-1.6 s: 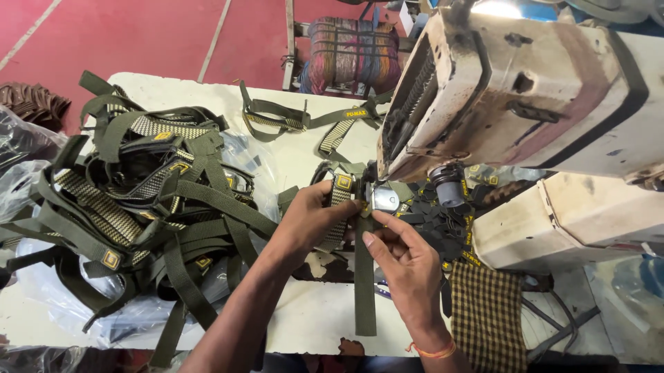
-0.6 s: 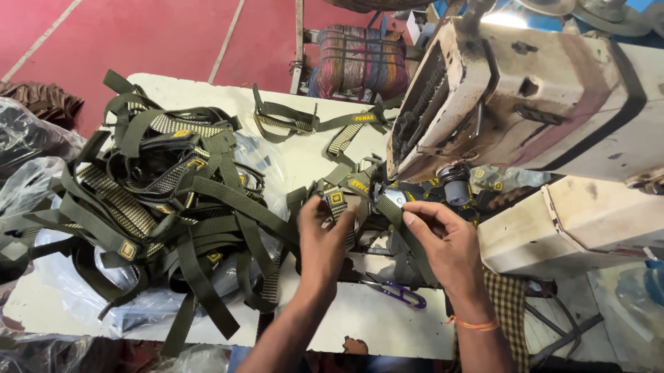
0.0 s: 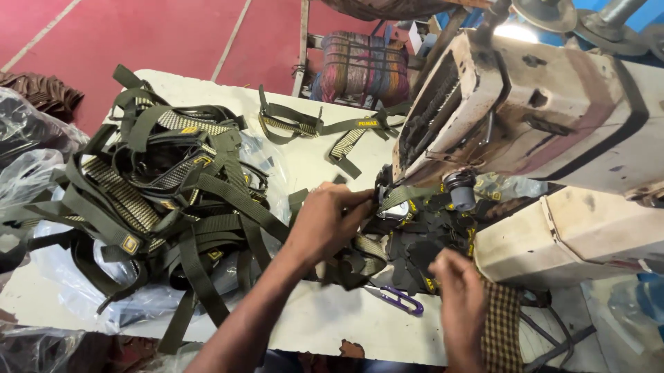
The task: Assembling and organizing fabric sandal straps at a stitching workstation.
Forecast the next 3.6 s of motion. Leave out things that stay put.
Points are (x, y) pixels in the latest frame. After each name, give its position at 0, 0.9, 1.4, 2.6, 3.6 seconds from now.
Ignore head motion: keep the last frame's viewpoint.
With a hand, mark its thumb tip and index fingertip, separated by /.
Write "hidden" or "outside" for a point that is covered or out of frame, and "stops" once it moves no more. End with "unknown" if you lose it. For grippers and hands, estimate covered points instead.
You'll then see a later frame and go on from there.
olive sandal strap with checkered band: (361, 236) (351, 236) (344, 238) (358, 243) (399, 252)
purple thread snips: (396, 299) (424, 302) (390, 253) (401, 298) (401, 298)
left hand: (366, 210)/(372, 195) (335, 203)/(338, 234) (330, 198)/(331, 177) (370, 214)/(367, 190) (364, 199)/(361, 168)
right hand: (442, 267)/(438, 257) (431, 303)/(425, 291) (377, 266)/(389, 237) (411, 274)/(404, 251) (401, 287)/(406, 247)

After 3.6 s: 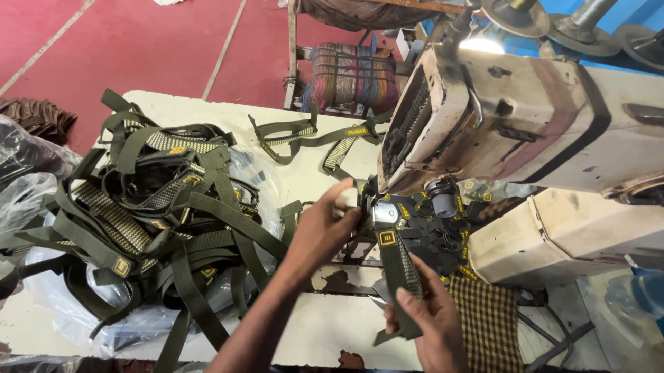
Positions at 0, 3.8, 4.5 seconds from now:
olive sandal strap with checkered band: (394, 264) (334, 219) (334, 219)
purple thread snips: (382, 305) (382, 305) (399, 333)
left hand: (356, 213)/(352, 181) (293, 244)/(294, 228) (209, 211)/(202, 194)
right hand: (399, 300)/(402, 258) (558, 301)/(553, 295) (381, 328)/(377, 310)

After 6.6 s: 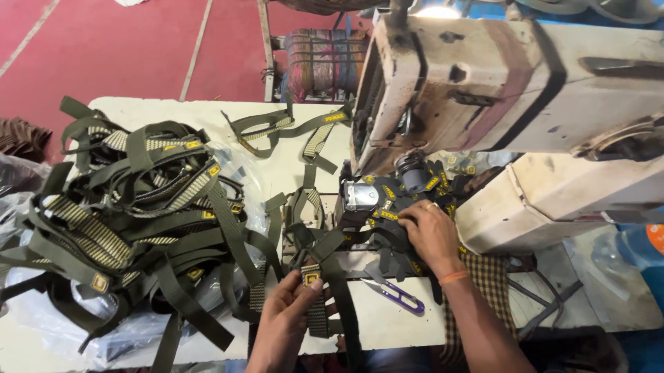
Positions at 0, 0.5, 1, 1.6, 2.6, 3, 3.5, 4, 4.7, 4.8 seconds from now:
olive sandal strap with checkered band: (320, 280) (323, 282) (332, 287) (335, 293) (337, 297) (338, 301) (336, 302) (330, 300) (315, 256) (312, 234)
black label with yellow PUMAX lettering: hidden (410, 216) (405, 286) (375, 290) (362, 310) (360, 312) (357, 313) (350, 312) (337, 265) (333, 239)
left hand: (315, 285)/(322, 277) (319, 284)/(329, 275) (333, 289)/(340, 283) (335, 291)/(344, 289) (337, 295)/(344, 294) (350, 305)/(346, 299) (349, 305)/(344, 298) (339, 305)/(336, 293) (327, 261)/(321, 252) (321, 234)/(320, 229)
right hand: (404, 221)/(403, 218) (409, 217)/(407, 212) (410, 293)/(407, 275) (384, 315)/(379, 294) (371, 315)/(368, 295) (368, 316)/(366, 299) (364, 317)/(361, 300) (369, 314)/(361, 303) (346, 281)/(347, 269) (342, 254)/(343, 242)

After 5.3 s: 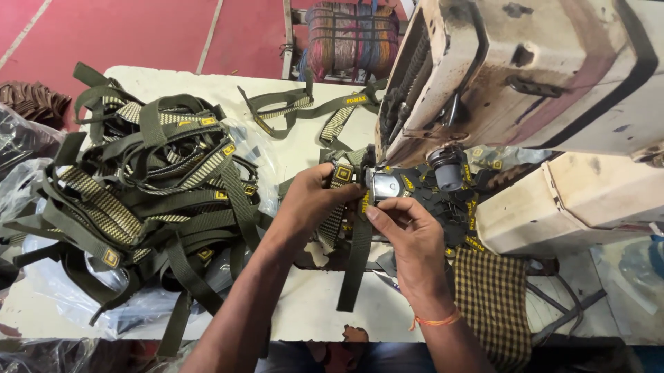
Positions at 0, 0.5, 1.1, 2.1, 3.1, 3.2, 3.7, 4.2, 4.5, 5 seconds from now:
olive sandal strap with checkered band: (330, 159) (330, 159) (330, 159) (330, 159) (330, 159) (330, 159) (330, 159) (306, 180) (302, 174) (272, 101)
olive sandal strap with checkered band: (345, 197) (339, 193) (339, 184) (349, 201) (347, 239) (347, 240) (339, 240) stops
purple thread snips: (387, 280) (387, 280) (387, 280) (387, 280) (397, 293) (396, 294) (416, 289) (428, 271) (353, 225) (417, 259)
black label with yellow PUMAX lettering: (365, 202) (360, 201) hidden hidden hidden hidden (350, 195) stops
left hand: (360, 190)/(351, 189) (350, 206)/(352, 199) (348, 182)/(349, 180) (323, 201)/(310, 193) (350, 190)/(352, 180) (350, 192)/(353, 179) (316, 202)/(333, 178) (300, 168)/(301, 161) (301, 169)/(305, 154) (326, 139)/(319, 110)
right hand: (367, 213)/(376, 208) (362, 230)/(368, 203) (366, 239)/(372, 205) (407, 215)/(407, 199) (391, 295)/(398, 280) (393, 294)/(398, 280) (424, 285)/(419, 279) (418, 286)/(431, 255) (348, 225)/(355, 201) (410, 264)/(421, 246)

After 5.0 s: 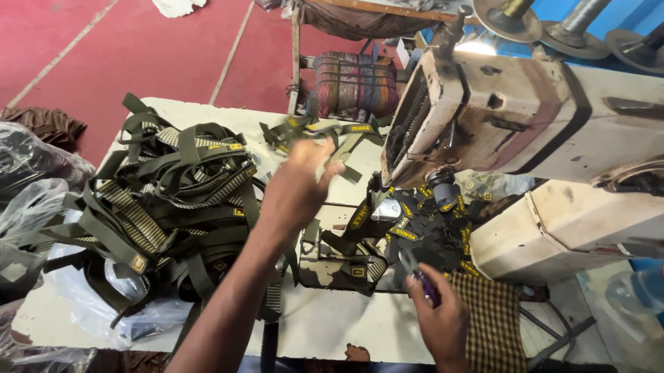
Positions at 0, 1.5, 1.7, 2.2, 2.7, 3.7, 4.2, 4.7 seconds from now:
olive sandal strap with checkered band: (353, 252) (397, 223) (404, 214) (403, 207) (354, 203) (354, 217) (365, 211) (317, 189)
purple thread snips: (419, 278) (420, 295) stops
black label with yellow PUMAX lettering: (359, 217) hidden hidden hidden hidden hidden hidden (324, 186)
left hand: (338, 167)/(333, 142) (365, 197)/(382, 193) (361, 204)/(367, 192) (362, 190)/(367, 197) (358, 213)/(362, 201) (366, 218)/(361, 205) (378, 215)/(375, 206) (328, 210)/(314, 190)
right hand: (412, 285)/(422, 268) (420, 258)/(428, 227) (436, 235)/(442, 215) (430, 229)/(440, 210) (423, 264)/(428, 244) unknown

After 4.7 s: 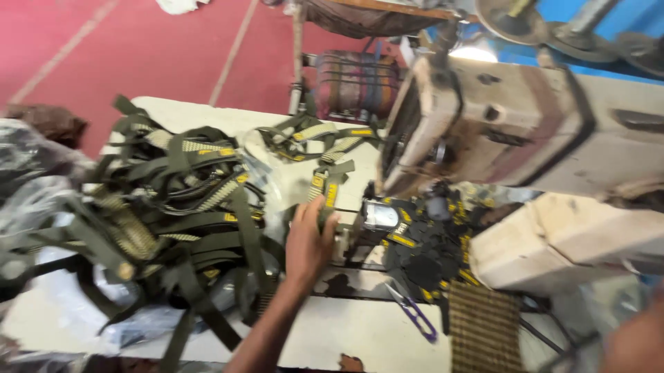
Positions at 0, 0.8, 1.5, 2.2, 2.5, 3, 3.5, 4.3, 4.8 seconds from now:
olive sandal strap with checkered band: (325, 197) (341, 201) stops
olive sandal strap with checkered band: hidden (366, 278) (390, 311) (349, 300) (354, 297) (353, 303) (352, 304) (359, 236) (362, 228)
black label with yellow PUMAX lettering: (332, 195) (348, 191) stops
black label with yellow PUMAX lettering: hidden hidden hidden (422, 244) (400, 301) (371, 309) (369, 311) (373, 240) (375, 235)
left hand: (335, 219)/(322, 198) (341, 301)/(357, 285) (395, 338)/(394, 340) (345, 300)/(358, 299) (351, 288)/(363, 296) (363, 307)/(362, 304) (362, 304)/(362, 306) (367, 230)/(367, 228) (371, 226)/(370, 228)
right hand: (621, 295)/(653, 288) (453, 313)/(426, 278) (407, 325)/(422, 269) (422, 244)/(423, 241) (407, 316)/(403, 298) (378, 322)/(377, 306) (378, 322)/(378, 312) (383, 256)/(387, 247) (382, 251)/(387, 241)

